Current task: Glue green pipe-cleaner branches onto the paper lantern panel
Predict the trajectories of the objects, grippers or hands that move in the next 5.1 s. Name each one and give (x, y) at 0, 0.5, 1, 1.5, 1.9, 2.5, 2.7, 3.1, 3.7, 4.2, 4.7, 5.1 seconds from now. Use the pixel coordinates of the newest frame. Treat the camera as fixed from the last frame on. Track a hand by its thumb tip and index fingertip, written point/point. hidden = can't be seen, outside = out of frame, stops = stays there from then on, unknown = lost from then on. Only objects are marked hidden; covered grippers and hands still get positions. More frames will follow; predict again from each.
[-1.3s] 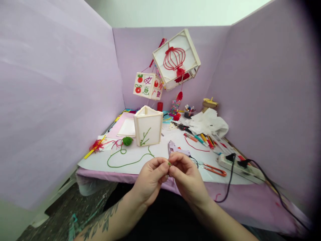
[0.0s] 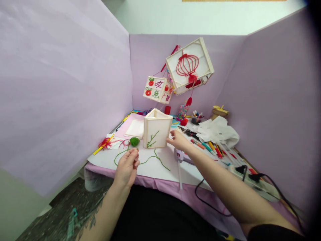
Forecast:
triangular wood-framed paper lantern with green branch: (157, 129) (159, 127) (178, 138) (183, 142) stops
small green yarn loop: (137, 149) (142, 142) hidden hidden hidden hidden hidden hidden hidden hidden hidden hidden
left hand: (139, 150)/(137, 151) (141, 143)/(141, 144) (172, 145)/(171, 148) (176, 155)/(173, 158) (174, 156)/(172, 158) (174, 157)/(170, 158) (173, 157)/(169, 159) (172, 157)/(172, 158) (172, 156)/(174, 159) (172, 157)/(169, 161) (169, 161)/(168, 160) (169, 161)/(169, 162)
right hand: (167, 139)/(169, 135) (172, 132)/(173, 132) (188, 137)/(190, 136) (188, 140)/(189, 138) (188, 140)/(189, 138) (188, 140)/(190, 138) (189, 140)/(191, 138) (189, 140)/(190, 138) (188, 141)/(190, 138) (189, 140)/(191, 138) (189, 139)/(190, 138) (189, 139)/(188, 139)

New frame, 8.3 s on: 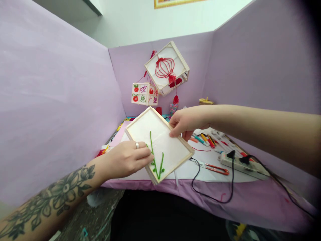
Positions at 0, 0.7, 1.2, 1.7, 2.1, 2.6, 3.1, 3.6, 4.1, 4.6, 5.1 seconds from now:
left hand: (150, 159)/(151, 160) (151, 160)/(153, 161) (147, 157)/(151, 156) (56, 114)/(85, 120) (146, 159)/(147, 157) (149, 162)/(150, 163) (150, 161)/(150, 163) (149, 159)/(150, 162) (149, 160)/(150, 162) (147, 160)/(146, 165) (149, 159)/(146, 164)

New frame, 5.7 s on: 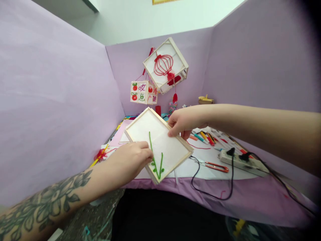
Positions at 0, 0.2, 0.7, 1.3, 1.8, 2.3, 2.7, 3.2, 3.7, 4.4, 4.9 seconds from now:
triangular wood-framed paper lantern with green branch: (159, 144) (159, 144) (159, 140) (157, 136) (162, 121) (160, 124) (158, 124) (161, 131) (142, 140) (114, 142) (106, 144)
small green yarn loop: hidden (152, 159) (152, 156) (150, 153) (151, 134) (152, 133) (148, 134) (146, 139) (128, 151) (98, 156) (91, 158)
left hand: (149, 158)/(149, 163) (148, 153)/(149, 155) (151, 188)/(148, 176) (129, 157)/(124, 152) (126, 159)/(126, 155) (123, 165)/(118, 157) (128, 162)/(123, 156) (134, 159)/(138, 153) (109, 156)/(116, 145) (75, 162)/(83, 150) (67, 167)/(75, 154)
right hand: (169, 139)/(171, 137) (169, 139)/(171, 137) (170, 137)/(174, 135) (169, 136)/(173, 134) (170, 130)/(171, 129) (168, 130)/(169, 129) (166, 132)/(165, 131) (166, 145)/(168, 144) (152, 154)/(152, 152) (174, 157)/(176, 161) (153, 133)/(155, 131)

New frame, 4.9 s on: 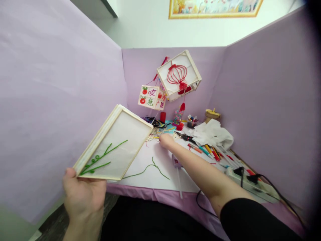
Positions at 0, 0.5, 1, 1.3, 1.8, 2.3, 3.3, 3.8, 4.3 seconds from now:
triangular wood-framed paper lantern with green branch: (114, 144) (131, 145) (167, 151) (171, 153) (170, 153) (172, 155) (173, 157) stops
small green yarn loop: (97, 157) (116, 153) (155, 158) (160, 162) (159, 165) (159, 164) (162, 162) stops
thin wooden stick: hidden (179, 127) (185, 166) (183, 168) (181, 168) (181, 169) (183, 170) (184, 171) (189, 169)
left hand: (71, 164)/(83, 151) (92, 161)/(102, 149) (130, 159)/(139, 147) (136, 164)/(143, 150) (134, 166)/(143, 149) (137, 165)/(142, 150) (139, 164)/(144, 151) stops
right hand: (158, 139)/(159, 137) (180, 119)/(178, 122) (174, 169)/(178, 168) (172, 169)/(178, 167) (170, 169)/(175, 167) (170, 170)/(172, 167) (173, 170)/(174, 172) (175, 171)/(177, 177) (178, 167)/(182, 167)

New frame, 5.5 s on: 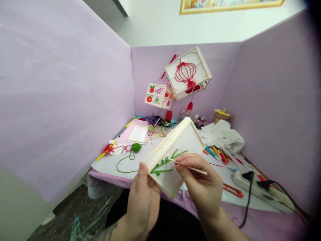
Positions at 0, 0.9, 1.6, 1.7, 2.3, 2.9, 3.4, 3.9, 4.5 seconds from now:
triangular wood-framed paper lantern with green branch: (175, 156) (176, 157) (178, 158) (177, 158) (178, 158) (178, 159) (177, 158) (175, 158) (156, 126)
small green yarn loop: (167, 159) (167, 160) (168, 161) (169, 161) (168, 160) (168, 160) (167, 159) (162, 157) (144, 133)
thin wooden stick: (188, 167) (194, 164) (187, 171) (184, 176) (188, 165) (186, 165) (197, 184) (224, 167) hidden
left hand: (146, 160)/(150, 148) (147, 160)/(152, 148) (148, 161)/(154, 149) (149, 160)/(154, 149) (147, 159)/(153, 148) (147, 160)/(154, 149) (146, 159)/(152, 148) (141, 157)/(149, 146) (128, 143)/(141, 142)
right hand: (178, 166)/(180, 168) (182, 165)/(187, 166) (177, 170)/(177, 170) (176, 173)/(174, 172) (178, 164)/(181, 164) (176, 165)/(180, 165) (189, 187)/(174, 176) (227, 163)/(214, 172) (170, 110)/(178, 112)

